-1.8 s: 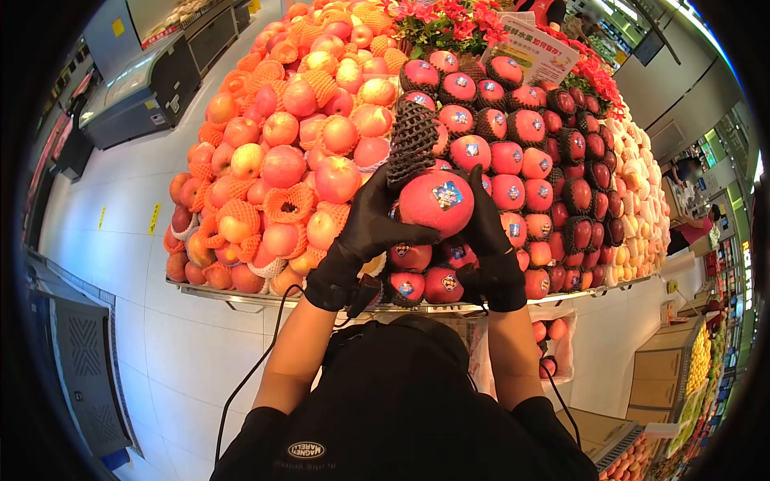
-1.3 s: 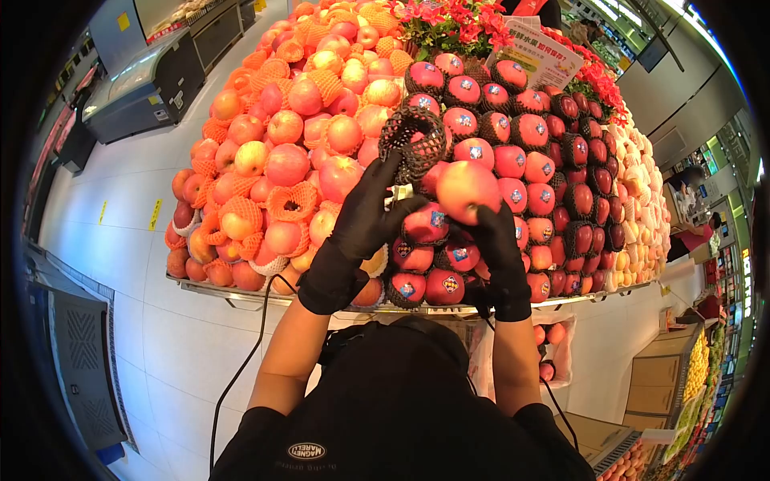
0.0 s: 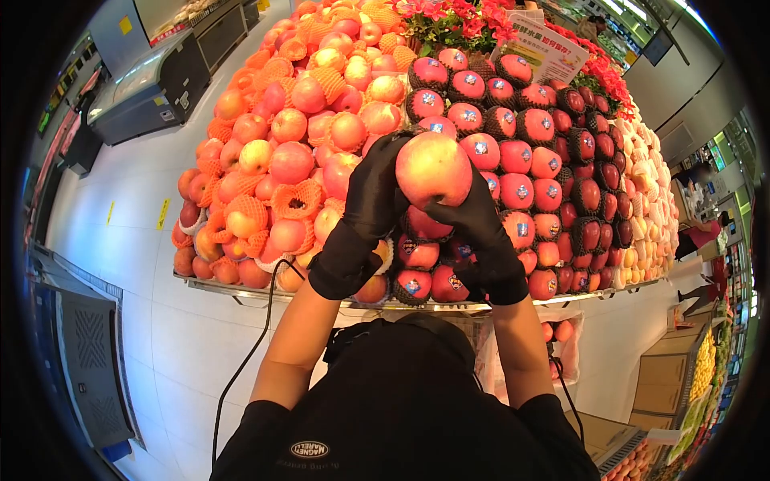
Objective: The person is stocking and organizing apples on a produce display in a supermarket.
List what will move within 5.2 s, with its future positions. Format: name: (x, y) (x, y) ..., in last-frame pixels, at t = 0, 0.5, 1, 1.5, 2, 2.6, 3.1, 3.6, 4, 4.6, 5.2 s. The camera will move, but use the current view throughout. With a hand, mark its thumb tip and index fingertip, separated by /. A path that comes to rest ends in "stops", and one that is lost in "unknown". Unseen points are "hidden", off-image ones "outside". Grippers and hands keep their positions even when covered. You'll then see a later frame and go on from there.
red apple with blue sticker: (433, 170) (430, 171) (427, 175) (409, 185) (401, 176) (401, 179) (413, 184) (423, 190) (423, 188) (413, 193) (426, 184)
black foam net sleeve: (403, 136) (425, 141) (422, 146) (396, 157) (396, 147) (397, 150) (412, 152) (422, 156) (425, 154) (414, 160) (428, 157)
left hand: (420, 180)/(416, 140) (403, 179)/(413, 140) (402, 195)/(414, 150) (413, 206)/(400, 153) (383, 178)/(393, 149) (387, 188)/(382, 151) (394, 200)/(386, 159) (398, 197)/(391, 181) (402, 190)/(409, 172) (403, 191)/(412, 172) (409, 179)/(422, 165)
right hand: (421, 209)/(435, 150) (429, 199)/(447, 146) (427, 203)/(442, 150) (417, 219)/(420, 154) (444, 181)/(452, 171) (450, 181)/(449, 171) (442, 188)/(441, 164) (444, 195)/(439, 159) (456, 186)/(445, 157) (455, 194)/(455, 193) (446, 236)/(485, 156)

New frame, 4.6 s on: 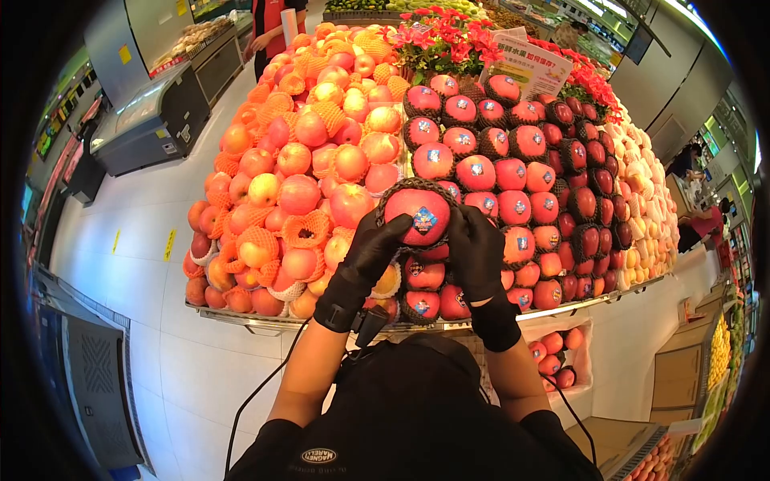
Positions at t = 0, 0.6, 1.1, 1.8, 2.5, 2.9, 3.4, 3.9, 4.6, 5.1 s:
red apple with blue sticker: (416, 216) (427, 207) (451, 222) (472, 235) (491, 232) (477, 230) (500, 152) (493, 88) (465, 81) (464, 82)
black foam net sleeve: (415, 186) (428, 182) (434, 210) (455, 235) (473, 232) (459, 229) (482, 151) (481, 89) (455, 84) (453, 84)
left hand: (407, 215)/(414, 198) (412, 204)/(422, 191) (433, 212)/(442, 196) (438, 207)/(471, 211) (456, 207)/(486, 209) (442, 206)/(470, 212) (393, 195)/(421, 195) (366, 198)/(397, 195) (364, 200)/(393, 197) (364, 204)/(393, 200)
right hand: (454, 215)/(455, 214) (449, 253)/(479, 177) (444, 253)/(458, 187) (463, 277)/(477, 196) (484, 267)/(492, 198) (477, 257)/(477, 200) (499, 170)/(497, 125) (490, 101)/(491, 65) (465, 96)/(462, 66) (467, 99)/(459, 65)

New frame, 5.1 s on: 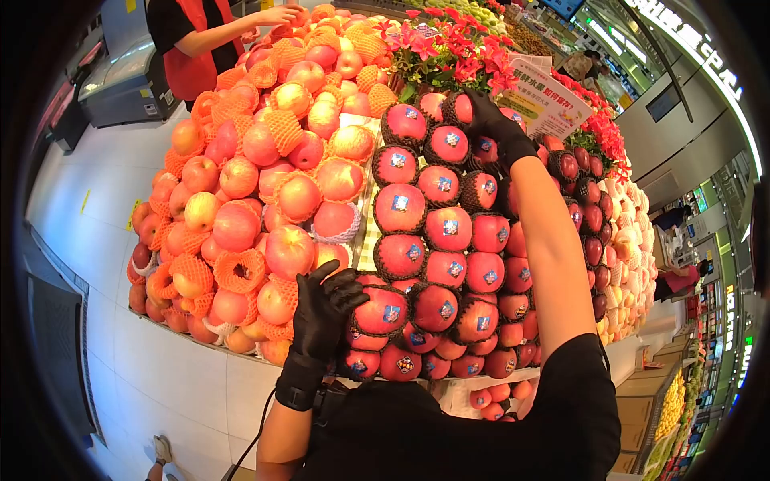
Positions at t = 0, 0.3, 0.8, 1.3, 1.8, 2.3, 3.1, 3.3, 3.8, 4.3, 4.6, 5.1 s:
left hand: (297, 273)/(336, 264) (297, 280)/(335, 270) (292, 284)/(331, 275) (298, 286)/(336, 280) (329, 294)/(362, 292) (389, 311)/(406, 321) (447, 335)/(457, 341) (462, 348)/(472, 348) (487, 365)/(493, 365) (485, 369)/(489, 367) stops
right hand: (461, 130)/(461, 86) (460, 129)/(465, 91) (512, 195)/(516, 171) (517, 327)/(523, 309) (511, 360)/(512, 351) (499, 395)/(494, 403) (484, 417)/(483, 413) (485, 418)/(485, 420) (486, 422)/(499, 422) (498, 412)/(510, 413) (496, 408)/(516, 405) (496, 408)/(517, 403)

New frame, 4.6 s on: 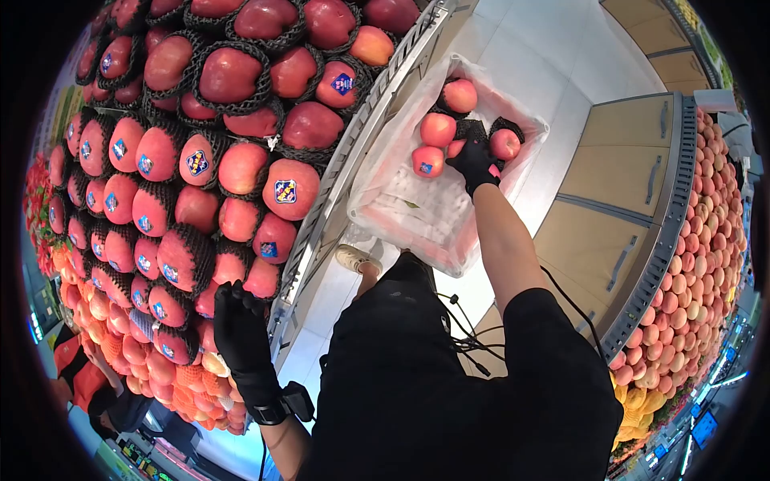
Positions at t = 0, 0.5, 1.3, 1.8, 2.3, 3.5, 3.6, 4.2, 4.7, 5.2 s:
red apple with blue sticker: (457, 150) (458, 150) (459, 142) (400, 129) (224, 184) (122, 334) (121, 343) (131, 345) (131, 343) (135, 351)
left hand: (221, 302)/(228, 286) (215, 304)/(220, 292) (182, 342)/(181, 325) (181, 352)/(175, 339) (177, 366)/(166, 358) (140, 396)/(120, 364) (129, 398)/(119, 362) (130, 408)/(120, 367) (132, 411)/(122, 371) (148, 421)/(117, 377)
right hand: (450, 158)/(471, 126) (453, 156)/(470, 122) (438, 160)/(451, 135) (365, 171)/(410, 103) (199, 256)/(180, 172) (148, 406)/(89, 346) (148, 416)/(87, 353) (157, 409)/(103, 365) (158, 402)/(99, 359) (164, 405)/(103, 371)

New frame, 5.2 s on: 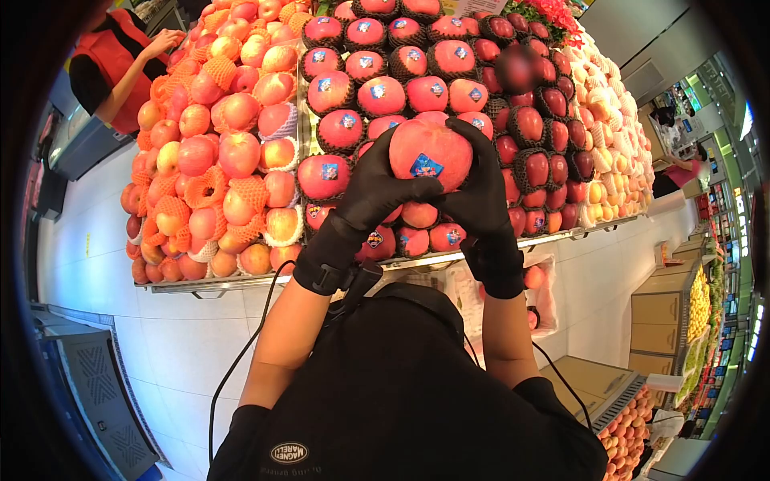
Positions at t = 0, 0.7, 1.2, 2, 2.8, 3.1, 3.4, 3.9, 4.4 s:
red apple with blue sticker: (431, 155) (421, 154) (422, 150) (416, 133) (414, 124) (406, 119) (416, 113) (419, 114) (424, 111)
left hand: (441, 183)/(421, 129) (428, 191)/(398, 116) (431, 193)/(397, 112) (373, 117)/(418, 128) (407, 133)/(394, 109) (364, 116)/(398, 113) (393, 122)/(415, 109) (373, 106)/(417, 139) (379, 106)/(419, 135)
right hand: (418, 198)/(456, 123) (433, 208)/(447, 120) (427, 199)/(445, 115) (413, 181)/(441, 107) (407, 162)/(429, 92) (417, 172)/(437, 91) (416, 147)/(437, 90) (440, 114)/(427, 110) (434, 129)/(429, 92)

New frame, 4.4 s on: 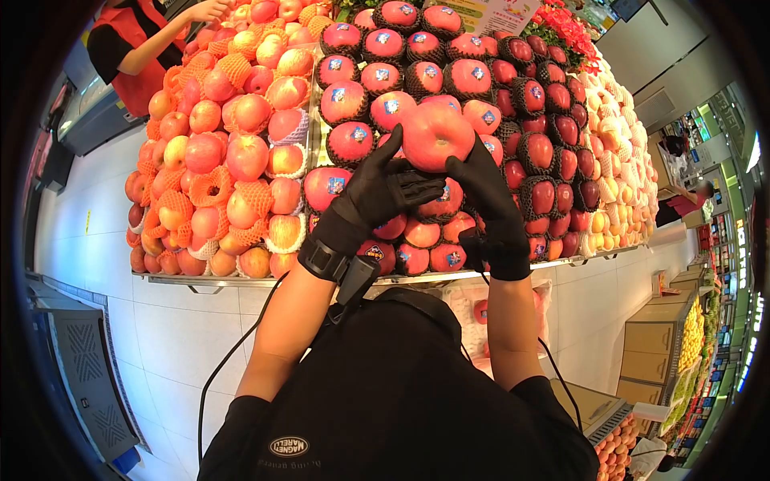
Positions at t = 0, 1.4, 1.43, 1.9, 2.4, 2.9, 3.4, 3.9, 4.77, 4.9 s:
red apple with blue sticker: (437, 137) (441, 152) (441, 152) (448, 146) (439, 150) (429, 165) (421, 196) (435, 227) (466, 237) (460, 235)
left hand: (392, 127)/(430, 159) (426, 182)/(418, 110) (426, 182)/(418, 110) (425, 182)/(413, 108) (438, 189)/(419, 110) (428, 180)/(419, 148) (410, 193)/(418, 189) (421, 213)/(434, 215) (458, 220)/(466, 222) (451, 217)/(458, 220)
right hand: (445, 159)/(444, 118) (432, 203)/(471, 118) (432, 203)/(472, 118) (431, 187)/(481, 115) (430, 192)/(474, 129) (453, 178)/(468, 146) (481, 234)/(475, 243) (478, 312)/(471, 313) (479, 337)/(474, 342) (480, 337)/(476, 338)

